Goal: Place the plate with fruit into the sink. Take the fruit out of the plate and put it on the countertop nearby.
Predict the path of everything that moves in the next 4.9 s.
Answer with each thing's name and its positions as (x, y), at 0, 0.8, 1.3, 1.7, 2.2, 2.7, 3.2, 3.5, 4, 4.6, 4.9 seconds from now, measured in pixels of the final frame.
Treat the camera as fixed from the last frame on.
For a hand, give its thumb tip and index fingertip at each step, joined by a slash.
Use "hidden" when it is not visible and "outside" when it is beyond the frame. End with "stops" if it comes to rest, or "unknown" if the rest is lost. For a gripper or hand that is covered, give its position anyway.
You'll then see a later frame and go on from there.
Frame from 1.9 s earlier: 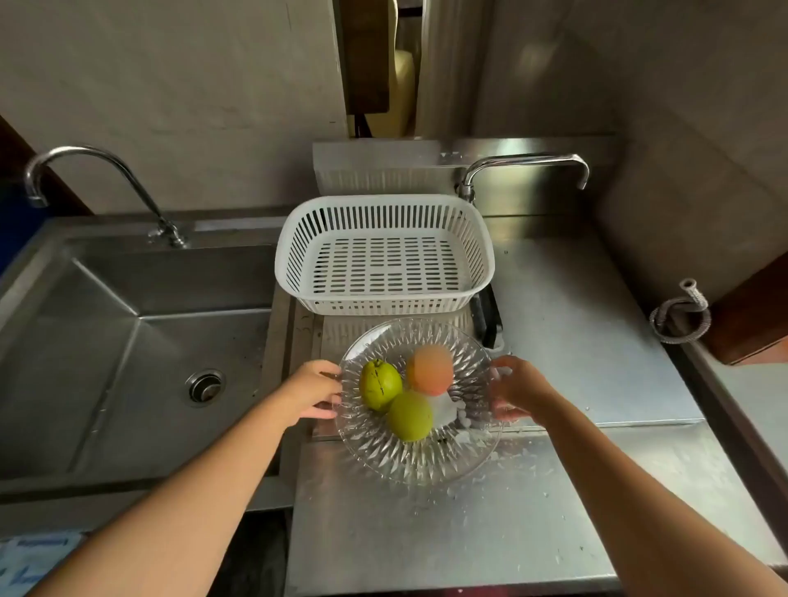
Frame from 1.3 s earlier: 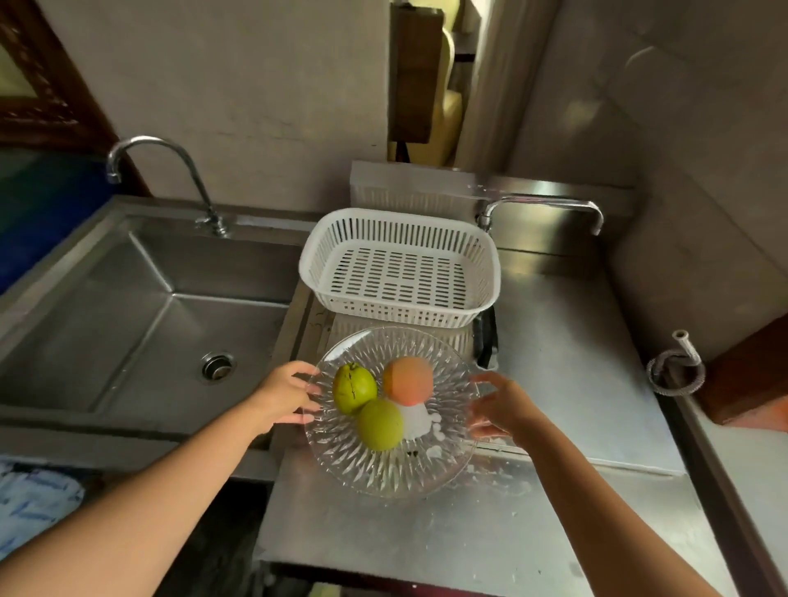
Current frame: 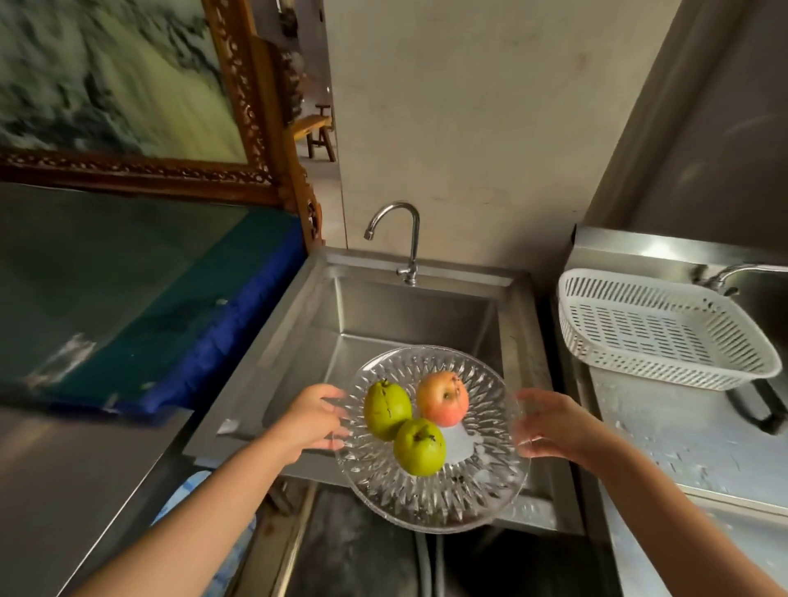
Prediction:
clear glass plate: (432, 438) (394, 359) (395, 396) (396, 404) stops
green pear with a dark streak: (388, 409) (371, 352) (376, 389) (378, 398) (380, 391) (372, 369) (278, 278) (159, 281) (142, 305) stops
round green pear: (420, 447) (386, 367) (387, 403) (389, 413) stops
red apple: (442, 399) (402, 346) (401, 387) (403, 396) (401, 390) (404, 370) (315, 269) (201, 264) (180, 287) stops
left hand: (337, 424)/(345, 395) (344, 362)/(349, 349) (352, 395)/(360, 385) (352, 406)/(359, 395) (380, 403)/(382, 382) (376, 379)/(373, 364) (280, 293)/(270, 269) (172, 291)/(155, 274) (157, 313)/(134, 298) (161, 303)/(137, 285) (312, 328)/(309, 307)
right hand: (515, 439)/(502, 406) (440, 365)/(439, 350) (429, 403)/(430, 390) (428, 407)/(429, 399) (408, 408)/(405, 380) (400, 384)/(407, 363) (309, 288)/(311, 263) (201, 280)/(206, 257) (180, 302)/(183, 279) (248, 289)/(247, 262) (370, 327)/(374, 308)

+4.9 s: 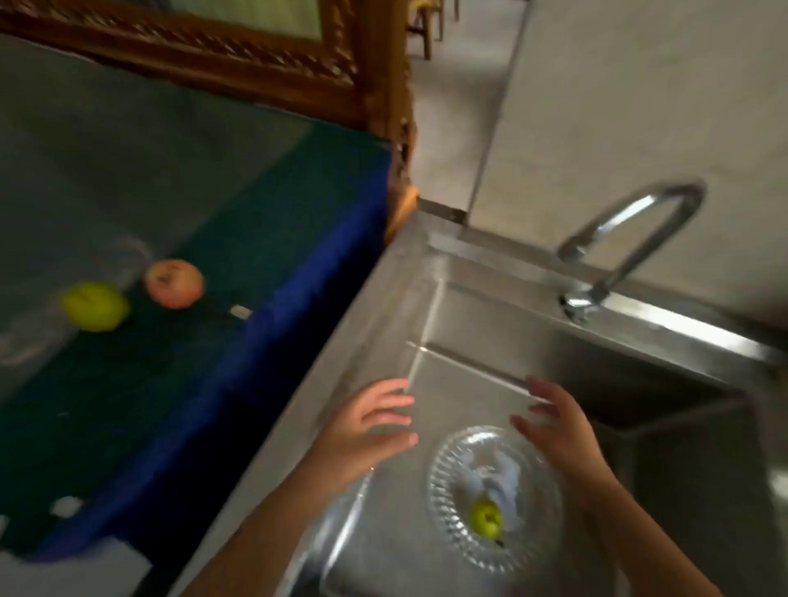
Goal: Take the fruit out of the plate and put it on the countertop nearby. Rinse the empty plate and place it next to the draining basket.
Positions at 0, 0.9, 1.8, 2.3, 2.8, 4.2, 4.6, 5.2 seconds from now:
clear glass plate: (495, 497) (495, 497) (495, 497) (495, 497) (495, 497) (529, 438) (543, 376) (530, 398)
round green pear: (486, 518) (494, 493) (43, 350) (63, 372) (18, 374) hidden hidden hidden
left hand: (407, 446)/(407, 390) (492, 508)/(491, 472) (39, 375)/(34, 336) (62, 385)/(59, 365) (113, 415)/(83, 369) (440, 446)/(435, 424) (445, 406)/(437, 387) (451, 404)/(436, 384)
right hand: (510, 427)/(521, 384) (489, 510)/(494, 475) (55, 377)/(70, 327) (81, 392)/(94, 347) (199, 384)/(195, 359) (568, 459)/(558, 451) (597, 322)/(574, 314) (556, 428)/(542, 420)

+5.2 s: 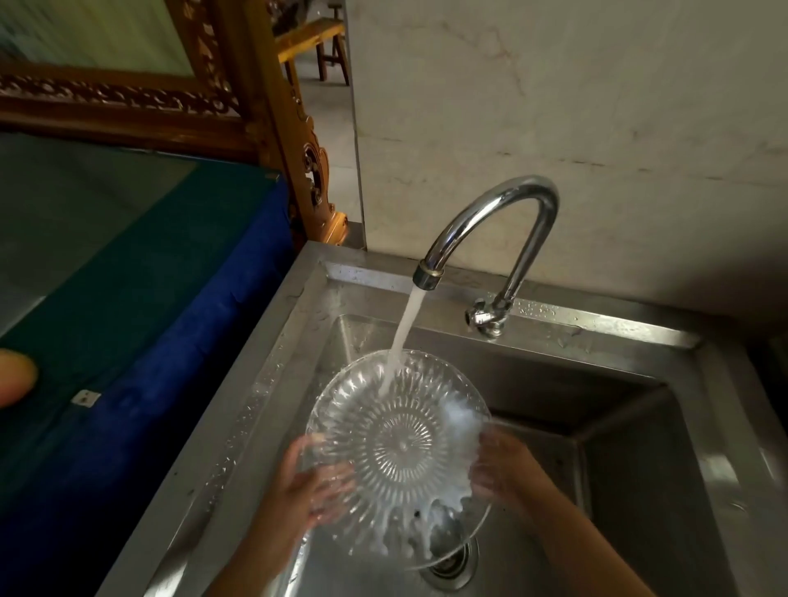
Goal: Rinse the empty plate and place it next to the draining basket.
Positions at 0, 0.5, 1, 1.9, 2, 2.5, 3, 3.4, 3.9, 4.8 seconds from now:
clear glass plate: (400, 453) (393, 361) (371, 413) (379, 416) (383, 413) (388, 411) (457, 429) (639, 447) hidden hidden
left hand: (342, 463)/(331, 438) (319, 383)/(317, 357) (302, 437)/(297, 401) (324, 456)/(307, 410) (324, 456)/(311, 411) (322, 447)/(309, 403) (350, 458)/(363, 445) (342, 426)/(373, 412) (476, 465)/(562, 396) outside
right hand: (477, 458)/(461, 452) (472, 353)/(468, 346) (456, 395)/(454, 384) (479, 310)/(471, 322) (482, 331)/(472, 341) (474, 425)/(469, 393) (618, 449)/(590, 409) outside unknown

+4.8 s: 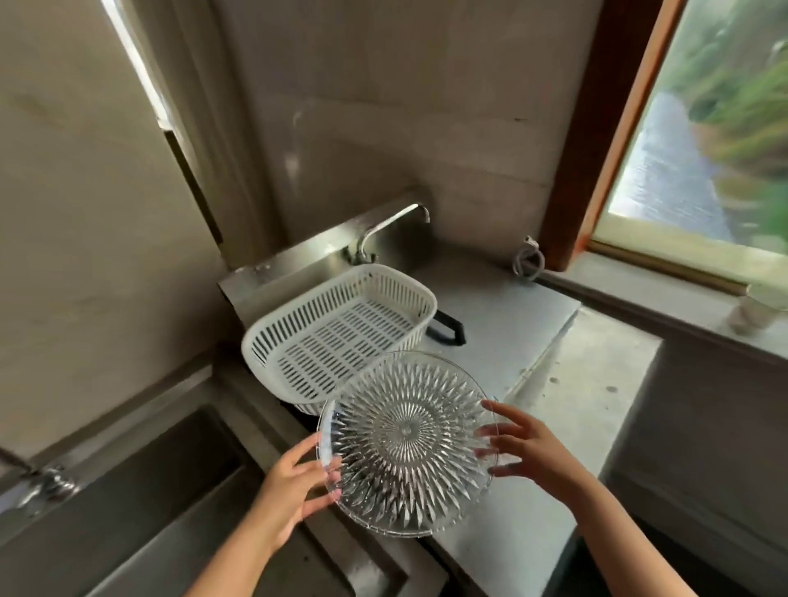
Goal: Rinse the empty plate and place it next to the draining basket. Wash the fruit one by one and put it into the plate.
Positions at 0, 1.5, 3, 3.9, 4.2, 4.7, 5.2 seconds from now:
clear glass plate: (409, 441) (435, 470) hidden hidden hidden hidden hidden
chrome faucet handle: (31, 490) (31, 490) (31, 490) (31, 490) (31, 490) (19, 492) (16, 502)
left hand: (330, 472)/(323, 437) (261, 479)/(259, 454) unknown
right hand: (489, 444)/(479, 407) (433, 428)/(429, 401) unknown

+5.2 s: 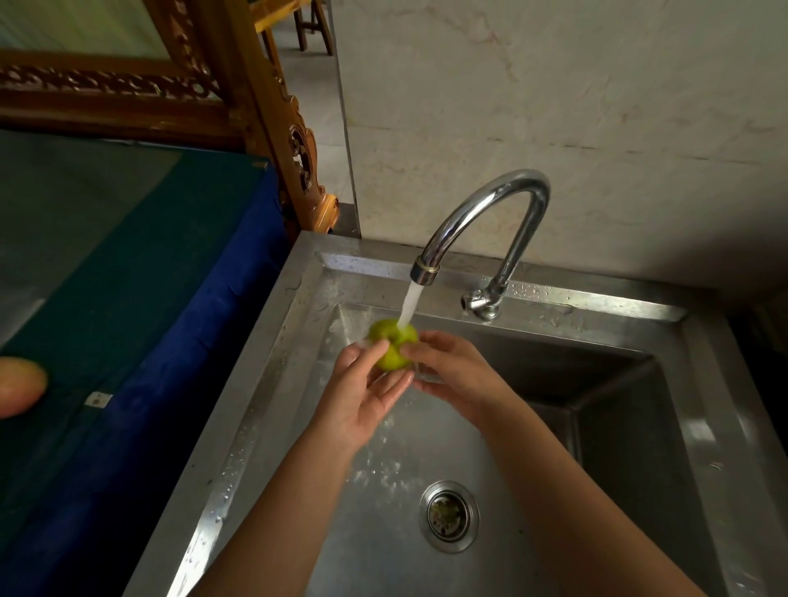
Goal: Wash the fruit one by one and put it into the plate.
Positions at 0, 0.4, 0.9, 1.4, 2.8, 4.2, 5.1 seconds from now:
round green pear: (393, 343) (399, 339) (393, 337) (415, 346) (500, 385) outside hidden
left hand: (386, 340)/(388, 336) (397, 339)/(386, 309) (398, 347)/(391, 317) (413, 335)/(405, 313) (506, 391)/(495, 344) outside (725, 583)/(725, 492)
right hand: (398, 351)/(396, 341) (425, 330)/(402, 326) (406, 354)/(400, 319) (437, 349)/(428, 328) (486, 416)/(498, 350) outside outside

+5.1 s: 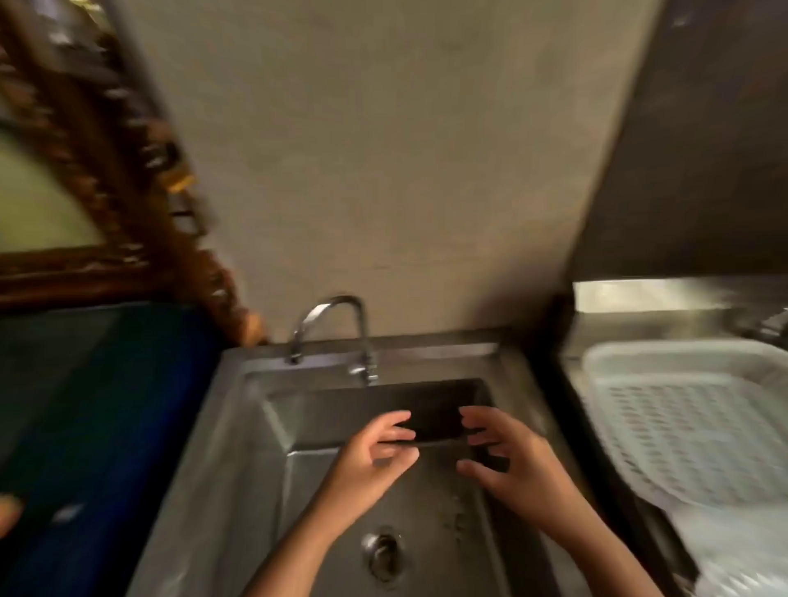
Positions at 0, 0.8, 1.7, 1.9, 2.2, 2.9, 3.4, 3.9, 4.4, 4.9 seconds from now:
green pear with a dark streak: hidden outside (5, 504) (172, 448) (295, 419) (305, 411) (292, 403) (298, 417) (301, 411) (289, 406)
chrome faucet handle: (359, 369) (359, 369) (359, 369) (359, 369) (359, 369) (345, 362) (336, 367) stops
left hand: (402, 456)/(402, 419) outside outside (157, 454)/(169, 425) (292, 422)/(288, 403) (302, 413)/(294, 398) (291, 403)/(289, 389) (311, 418)/(300, 404) (286, 411)/(291, 396) (282, 404)/(278, 393)
right hand: (450, 470)/(445, 415) outside (26, 531)/(15, 478) (189, 473)/(181, 429) (343, 412)/(340, 395) (348, 359)/(342, 363) (302, 397)/(293, 391) (303, 395)/(289, 416) (299, 399)/(295, 394) (298, 420)/(293, 394)

